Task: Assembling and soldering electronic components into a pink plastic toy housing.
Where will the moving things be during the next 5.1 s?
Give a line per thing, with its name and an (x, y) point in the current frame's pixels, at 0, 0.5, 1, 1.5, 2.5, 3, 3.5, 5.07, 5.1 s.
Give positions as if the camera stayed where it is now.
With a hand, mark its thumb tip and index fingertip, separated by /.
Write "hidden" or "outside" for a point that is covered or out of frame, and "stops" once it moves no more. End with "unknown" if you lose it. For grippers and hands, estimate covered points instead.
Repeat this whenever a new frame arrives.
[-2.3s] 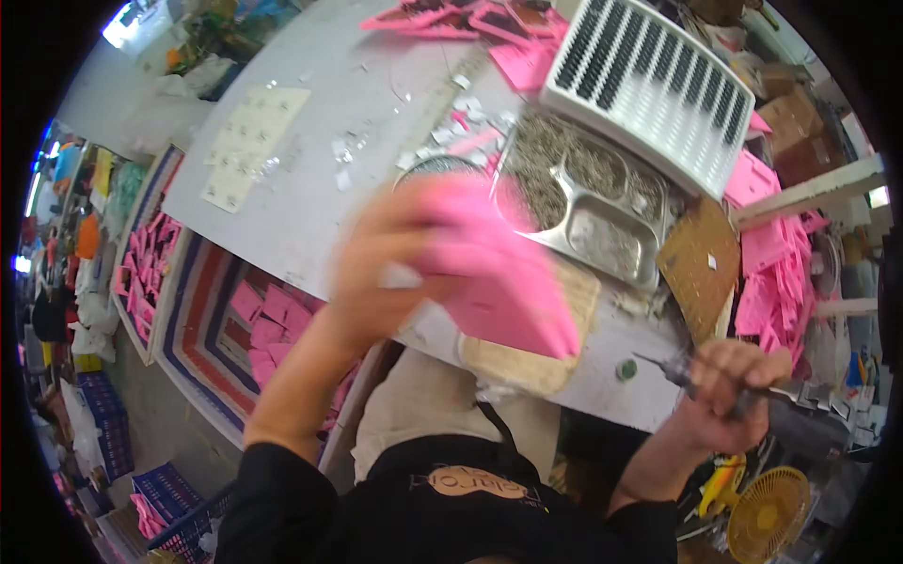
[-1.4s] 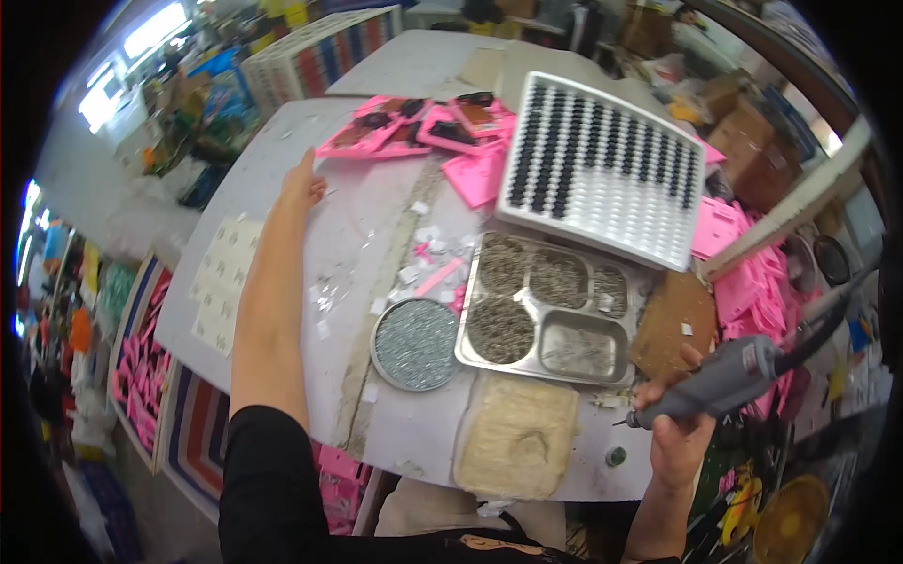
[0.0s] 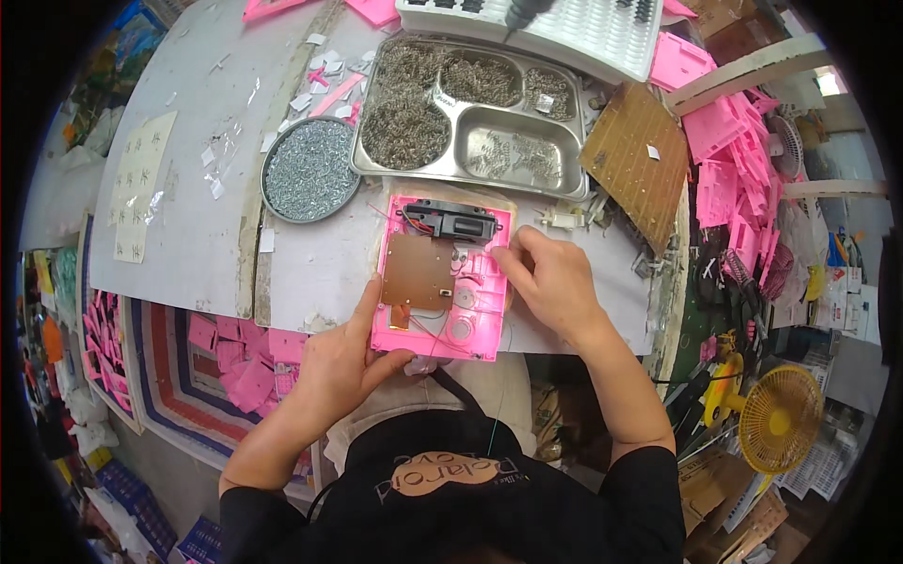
open pink housing with circuit board: (443, 278) (447, 264) (443, 264) (447, 263) (448, 259) (445, 266) (446, 269) (446, 277) (443, 276)
left hand: (400, 356)/(371, 276) (403, 346)/(380, 269) (434, 363)/(472, 316) (457, 350)/(476, 322) (392, 382)/(388, 377) (388, 348)/(391, 336) (397, 354)/(401, 343) (383, 358)/(393, 345) (381, 360)/(391, 347)
right hand: (498, 254)/(516, 260) (468, 274)/(464, 250) (501, 324)/(524, 261) (519, 318)/(526, 267) (397, 351)/(397, 329) (514, 228)/(523, 218) outside (484, 326)/(479, 307) (488, 323)/(481, 304)

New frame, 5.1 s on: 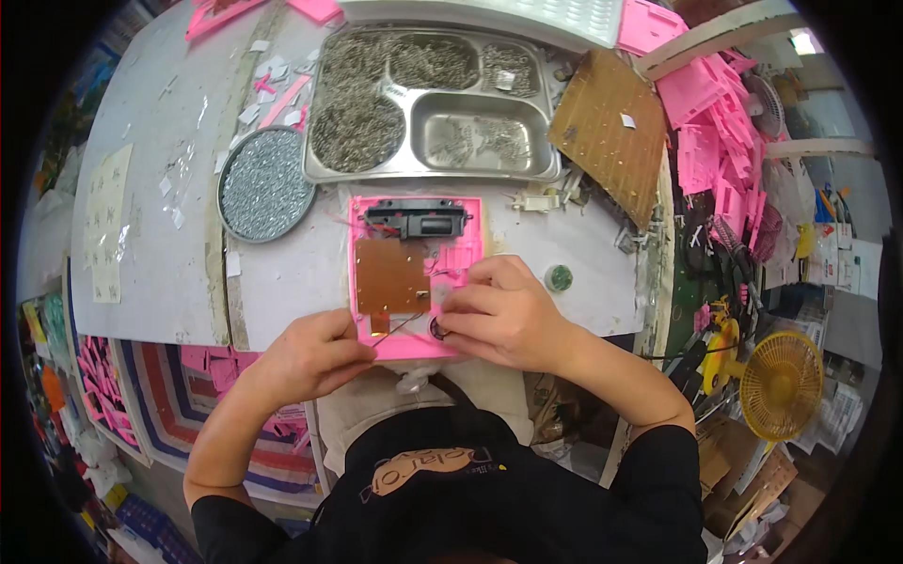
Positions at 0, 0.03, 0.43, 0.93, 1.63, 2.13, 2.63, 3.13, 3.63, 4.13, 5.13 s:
small white plastic part: (536, 202) (536, 202) (538, 208) (587, 275) (503, 126) (486, 140) (511, 151) (536, 261) (554, 378) (536, 332) hidden
left hand: (363, 368)/(371, 355) (362, 371)/(369, 357) (406, 254)/(410, 237) (463, 124)/(462, 115) (457, 159)/(456, 143) (444, 132)/(458, 140) (426, 163)/(440, 157) (448, 353)/(456, 350) (458, 274)/(451, 264) (452, 309)/(455, 291) (424, 306)/(432, 288)
right hand: (462, 324)/(453, 307) (465, 321)/(456, 303) (551, 221)/(555, 202) (581, 288)/(593, 266) (477, 131)/(467, 108) (479, 153)/(461, 122) (504, 166)/(509, 128) (478, 367)/(448, 326) (547, 407)/(538, 361) (538, 352)/(533, 319) (450, 312)/(446, 288)

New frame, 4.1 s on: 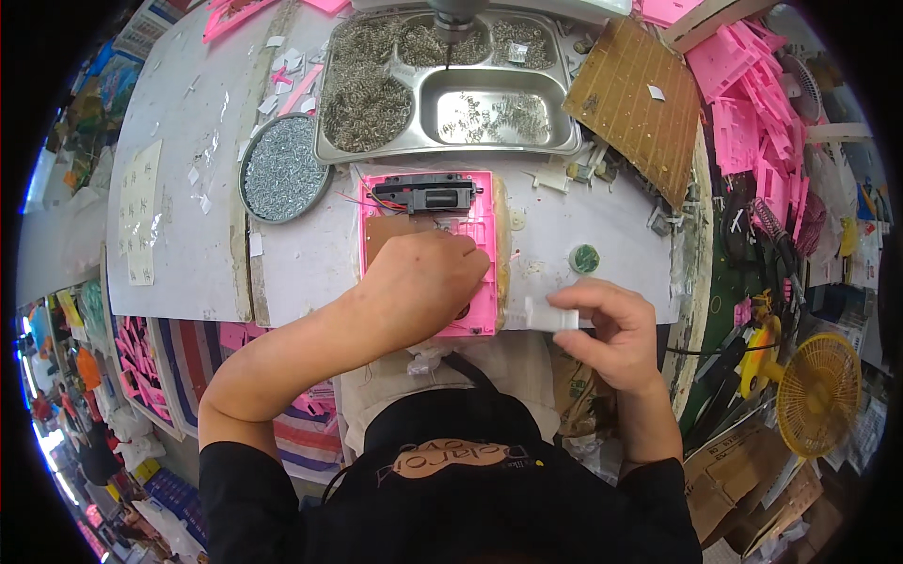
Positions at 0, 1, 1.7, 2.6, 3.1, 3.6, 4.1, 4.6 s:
small white plastic part: (552, 316) hidden hidden (469, 272) stops
small silver metal motor: hidden hidden (615, 248) (638, 295) (634, 291) (634, 260) (616, 258) (590, 255)
left hand: (470, 290)/(475, 271) (439, 285)/(447, 266) (545, 284)/(548, 257) (562, 103)/(551, 96) (563, 98)/(556, 95) (559, 94)/(556, 89) (531, 186)/(529, 173) (450, 340)/(459, 324)
right hand: (555, 338)/(551, 302) (468, 292)/(463, 267) (611, 266)/(626, 251) (629, 316)/(634, 274) (626, 310)/(630, 269) (617, 279)/(632, 239) (611, 281)/(616, 245) (599, 272)/(587, 241)

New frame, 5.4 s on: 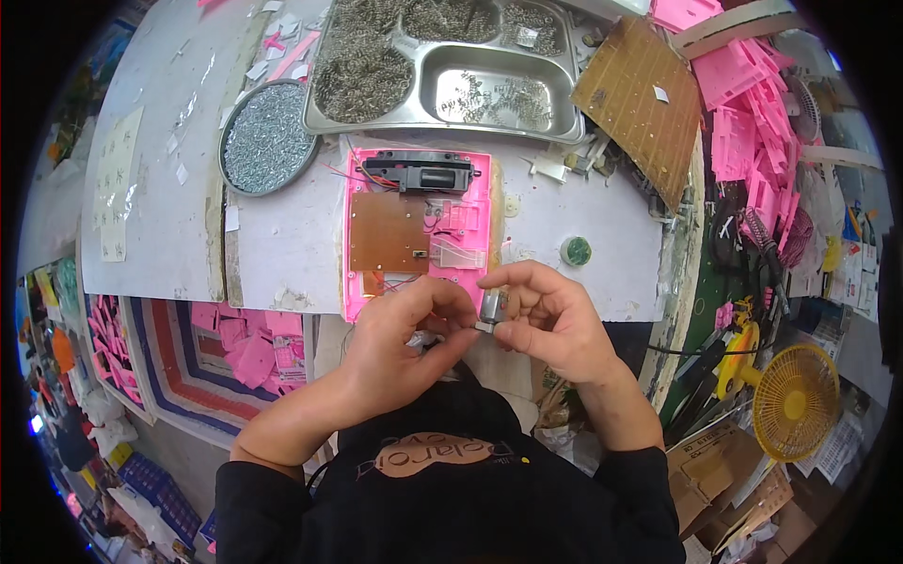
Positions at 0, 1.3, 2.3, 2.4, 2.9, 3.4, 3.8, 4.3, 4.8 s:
small silver metal motor: (491, 306) (532, 238) (438, 222) hidden hidden hidden hidden hidden (466, 219)
left hand: (467, 335)/(466, 306) (460, 305)/(470, 249) (398, 253)/(394, 243) (399, 255)/(401, 240) (338, 181)/(341, 165) (339, 162)/(348, 146) (366, 218)/(375, 205) (432, 213)/(438, 201) (423, 218)/(428, 208)
right hand: (494, 337)/(478, 283) (521, 257)/(537, 228) (445, 230)/(439, 206) (424, 228)/(419, 212) (421, 216)/(415, 201) (386, 194)/(388, 182) (399, 214)/(401, 205) (446, 223)/(463, 212) (702, 272)/(716, 259)

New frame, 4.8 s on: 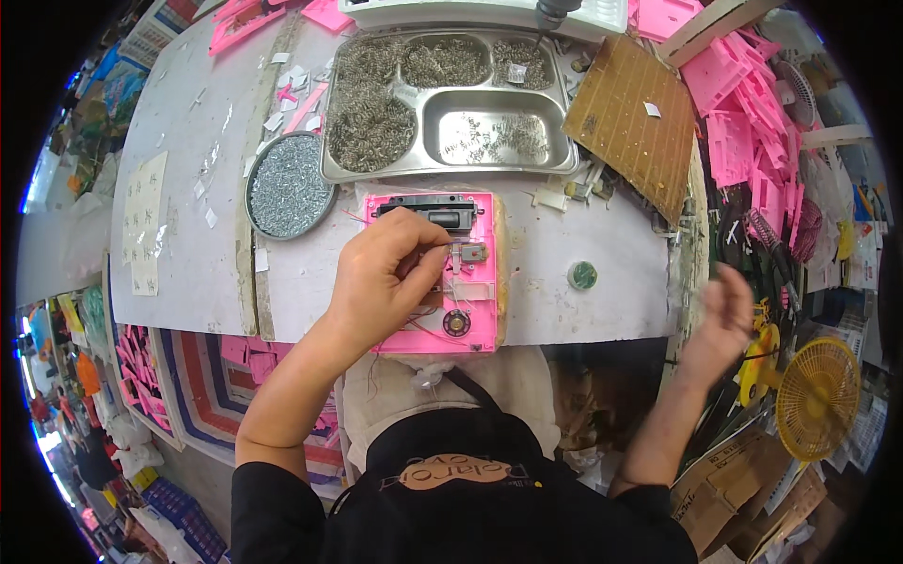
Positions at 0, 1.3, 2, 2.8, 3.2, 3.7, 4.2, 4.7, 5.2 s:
left hand: (436, 255)/(439, 246) (452, 260)/(451, 250) (459, 264)/(455, 250) (458, 263)/(454, 250) (457, 262)/(454, 250) (458, 262)/(455, 250) (459, 272)/(459, 257) (457, 274)/(456, 263) (454, 273)/(455, 264)
right hand: (708, 281)/(721, 266) (555, 327)/(566, 302) (551, 328)/(564, 304) (552, 329)/(564, 305) (551, 328)/(563, 306) (555, 327)/(568, 304) (567, 332)/(579, 308) (554, 337)/(565, 313) (548, 338)/(559, 315)

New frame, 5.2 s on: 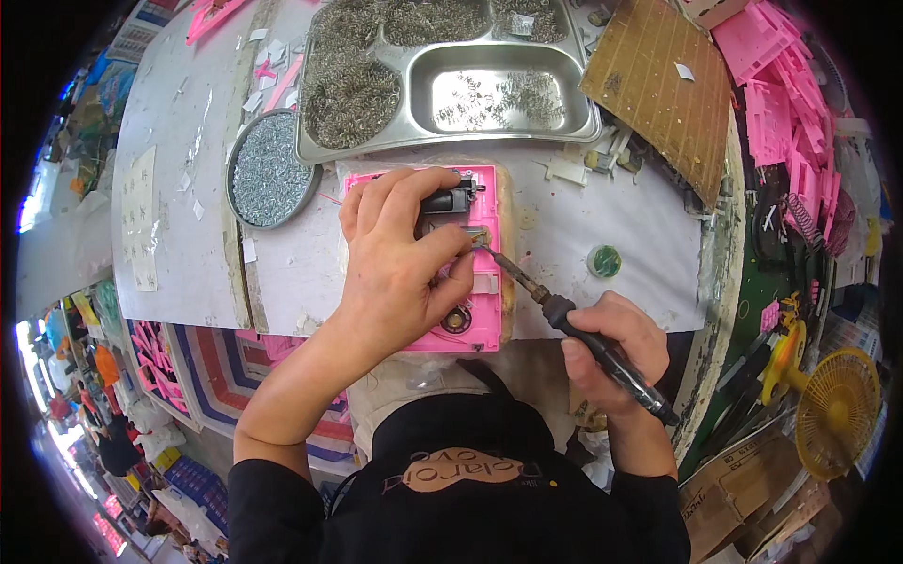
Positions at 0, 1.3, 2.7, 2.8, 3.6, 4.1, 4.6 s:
black soldering iron: (584, 330) (590, 333) (543, 254) (533, 251) (446, 195) (519, 225) (480, 216)
left hand: (454, 260)/(453, 251) (458, 261)/(455, 247) (366, 234)/(368, 228) (386, 236)/(387, 225) (407, 236)/(403, 226) (402, 243)/(400, 233) (406, 248)/(401, 240)
right hand: (561, 339)/(574, 315) (572, 335)/(581, 320) (510, 296)/(531, 240) (497, 285)/(519, 231) (420, 226)/(397, 152) (465, 241)/(474, 186) (438, 246)/(439, 177)

